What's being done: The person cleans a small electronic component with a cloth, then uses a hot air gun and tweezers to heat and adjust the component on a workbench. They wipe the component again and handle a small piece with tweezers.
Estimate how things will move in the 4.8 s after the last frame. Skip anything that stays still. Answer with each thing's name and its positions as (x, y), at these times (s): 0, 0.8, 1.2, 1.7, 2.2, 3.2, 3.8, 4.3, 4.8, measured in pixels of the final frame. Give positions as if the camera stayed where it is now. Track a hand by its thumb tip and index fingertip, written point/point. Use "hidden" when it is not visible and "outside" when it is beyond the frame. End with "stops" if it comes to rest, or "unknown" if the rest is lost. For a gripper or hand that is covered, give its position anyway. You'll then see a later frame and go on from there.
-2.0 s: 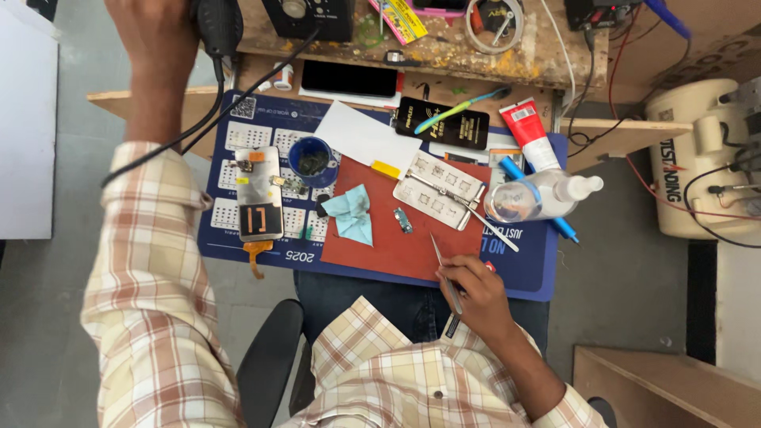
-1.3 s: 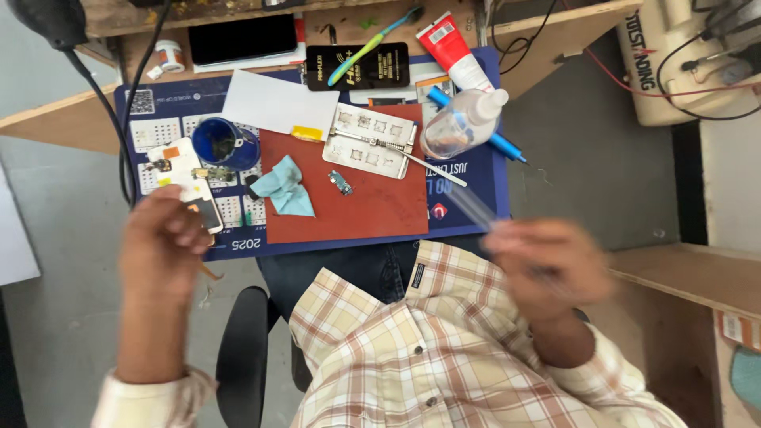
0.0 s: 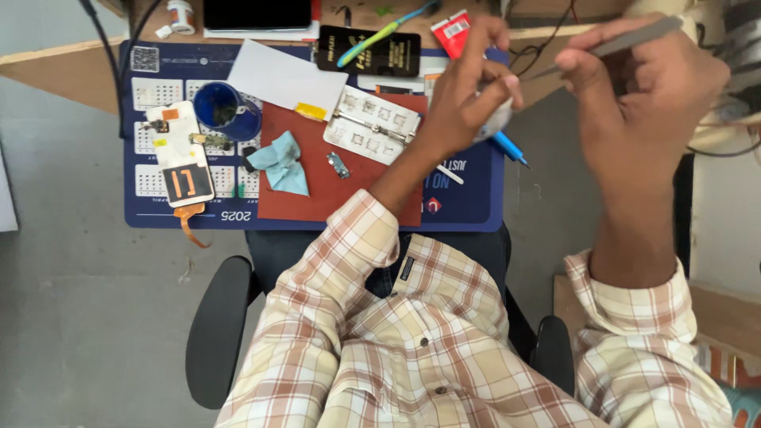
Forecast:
straight metal tweezers: (604, 49) (635, 33) (599, 55) (599, 59) (596, 63) (618, 62) (400, 203) (388, 198) (384, 188)
left hand: (511, 81)/(501, 40) (508, 74)/(498, 37) (507, 76)/(502, 89) (504, 85)/(509, 93) (510, 91)/(511, 62) (516, 83)/(515, 43) (301, 135)/(291, 143) (309, 169)/(303, 165) (303, 177)/(300, 172)
right hand: (570, 64)/(576, 54) (607, 39)/(627, 36) (632, 42)/(618, 42) (621, 47)/(609, 53) (623, 47)/(611, 57) (635, 54)/(633, 60) (409, 210)/(412, 209) (391, 203)/(399, 204) (387, 194)/(387, 194)

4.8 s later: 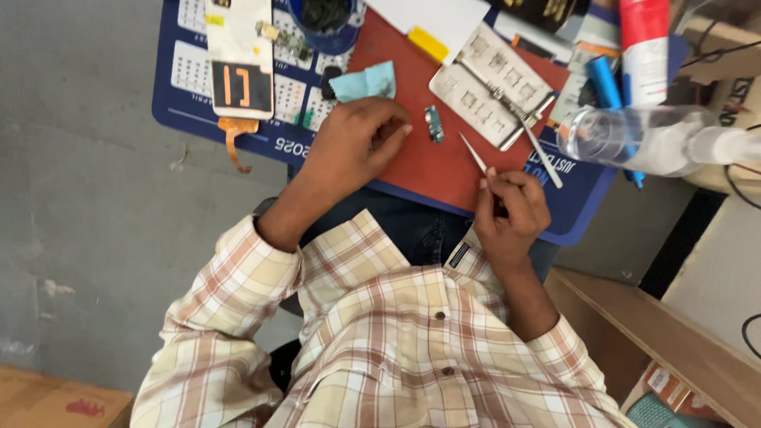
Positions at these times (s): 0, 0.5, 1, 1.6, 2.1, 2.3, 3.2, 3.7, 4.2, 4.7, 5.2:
straight metal tweezers: (485, 170) (486, 170) (485, 171) (484, 169) (485, 172) (482, 173) (492, 167) (478, 180) (449, 164) (446, 166) (458, 138)
small blue circuit board: (434, 124) (434, 124) (434, 124) (434, 124) (434, 124) (434, 124) (434, 124) (434, 124) (434, 124) (434, 124) (439, 106)
left hand: (404, 131)/(403, 122) (405, 129)/(402, 124) (405, 127)/(402, 122) (403, 126)/(400, 122) (401, 125)/(400, 123) (401, 124)/(398, 121) (406, 117)/(405, 111) (479, 191)/(490, 174) (450, 159)/(457, 174) (467, 176)/(443, 185) (455, 147)/(477, 107)
right hand: (484, 177)/(487, 179) (489, 178)/(486, 181) (488, 178)/(485, 183) (490, 181)/(485, 180) (491, 180)/(486, 185) (488, 183)/(483, 182) (492, 175)/(492, 175) (481, 189)/(483, 186) (513, 220)/(572, 200) (499, 211)/(544, 187) (652, 187)/(726, 192)

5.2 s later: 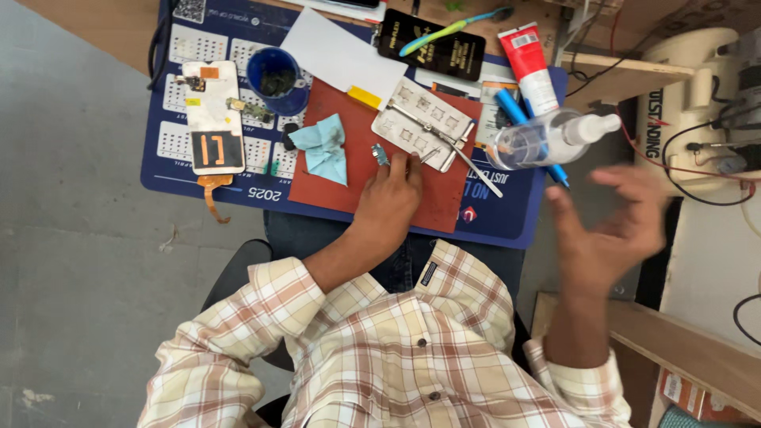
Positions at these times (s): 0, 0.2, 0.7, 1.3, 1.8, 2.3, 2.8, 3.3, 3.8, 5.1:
left hand: (403, 187)/(412, 153) (423, 185)/(433, 151) (607, 119)/(586, 101) (611, 117)/(568, 76) (614, 112)/(570, 70) (609, 113)/(564, 71) (606, 113)/(559, 73) (611, 114)/(568, 70) (611, 110)/(571, 70) (598, 118)/(560, 72)
right hand: (548, 185)/(597, 178) (593, 191)/(718, 131) (588, 127)/(621, 4) (599, 132)/(586, 8) (596, 134)/(598, 11) (591, 129)/outside (585, 136)/outside (593, 119)/(619, 1) (584, 136)/(616, 1) (646, 219)/outside

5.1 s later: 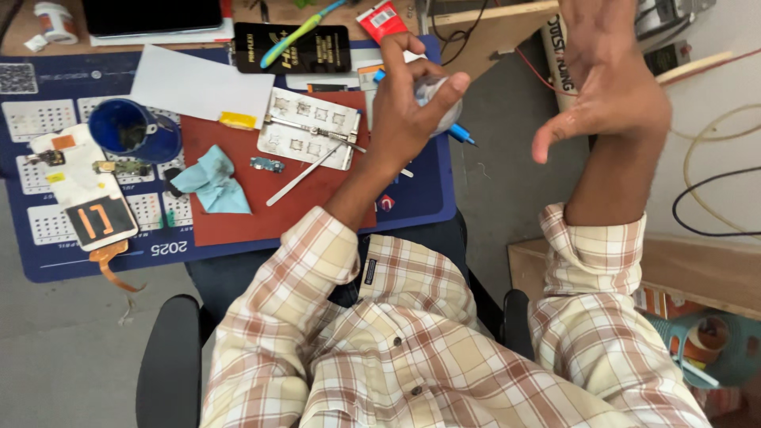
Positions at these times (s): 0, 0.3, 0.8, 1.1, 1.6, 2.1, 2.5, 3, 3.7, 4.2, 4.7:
straight metal tweezers: (304, 175) (304, 175) (304, 175) (312, 173) (309, 189) (312, 192) (327, 202) (338, 211) hidden hidden hidden
left hand: (462, 80)/(417, 45) (382, 70)/(346, 48) (289, 198)/(271, 193) (300, 193)/(287, 195) (296, 212)/(283, 211) (296, 218)/(286, 216) (315, 228)/(308, 229) (337, 239)/(327, 221) (325, 233)/(328, 217) (328, 225)/(333, 200) (335, 220)/(334, 202)
right hand: (543, 161)/outside (604, 169)/outside (505, 210)/(509, 169) (515, 222)/(520, 181) (425, 189)/(429, 178) (387, 163)/(390, 137) (327, 225)/(319, 207) (349, 209)/(337, 198) (343, 215)/(341, 205) (345, 215)/(341, 203) (341, 211)/(347, 198)

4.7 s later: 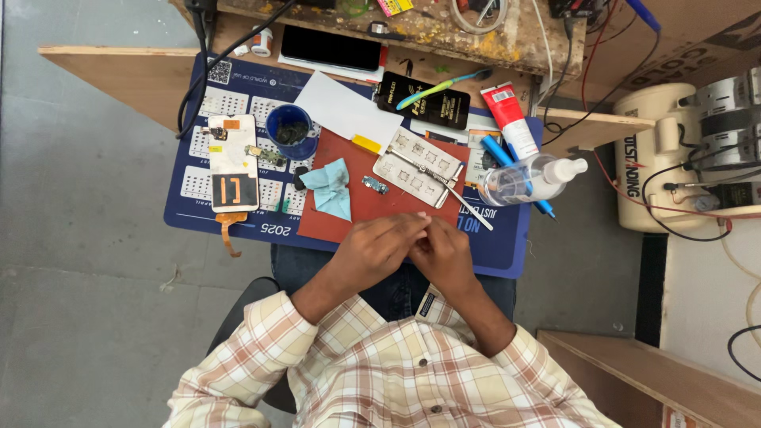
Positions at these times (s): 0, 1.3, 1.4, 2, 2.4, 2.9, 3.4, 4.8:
straight metal tweezers: hidden (431, 235) (423, 224) (411, 229) (414, 227) (421, 229) stops
left hand: (417, 238)/(423, 222) (410, 245)/(414, 233) (393, 220)/(389, 213) (383, 216)/(378, 211) (384, 210)/(379, 206) (381, 205)/(379, 193) (383, 203)/(382, 195) (383, 211)/(393, 208)
right hand: (410, 233)/(420, 224) (417, 225)/(422, 214) (413, 216)/(418, 207) (403, 222)/(407, 215) (406, 220)/(409, 213) (411, 221)/(417, 215) (407, 221)/(413, 212) (441, 224)/(427, 222)

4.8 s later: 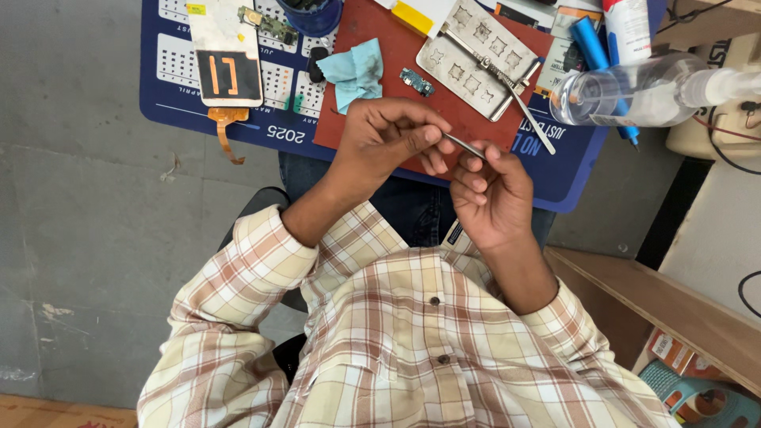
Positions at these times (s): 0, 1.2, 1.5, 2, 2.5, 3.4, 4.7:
straight metal tweezers: (472, 150) (476, 186) (483, 184) (475, 185) (473, 184) (492, 156) (468, 135)
left hand: (432, 131)/(445, 127) (420, 123)/(440, 120) (419, 125)/(441, 121) (417, 125)/(438, 120) (418, 125)/(438, 118) (425, 122)/(446, 113) (396, 55)/(391, 48)
right hand: (496, 151)/(479, 146) (465, 183)/(476, 168) (476, 183)/(482, 163) (465, 183)/(473, 173) (463, 181)/(468, 173) (501, 157)/(492, 165) (456, 130)/(463, 127)

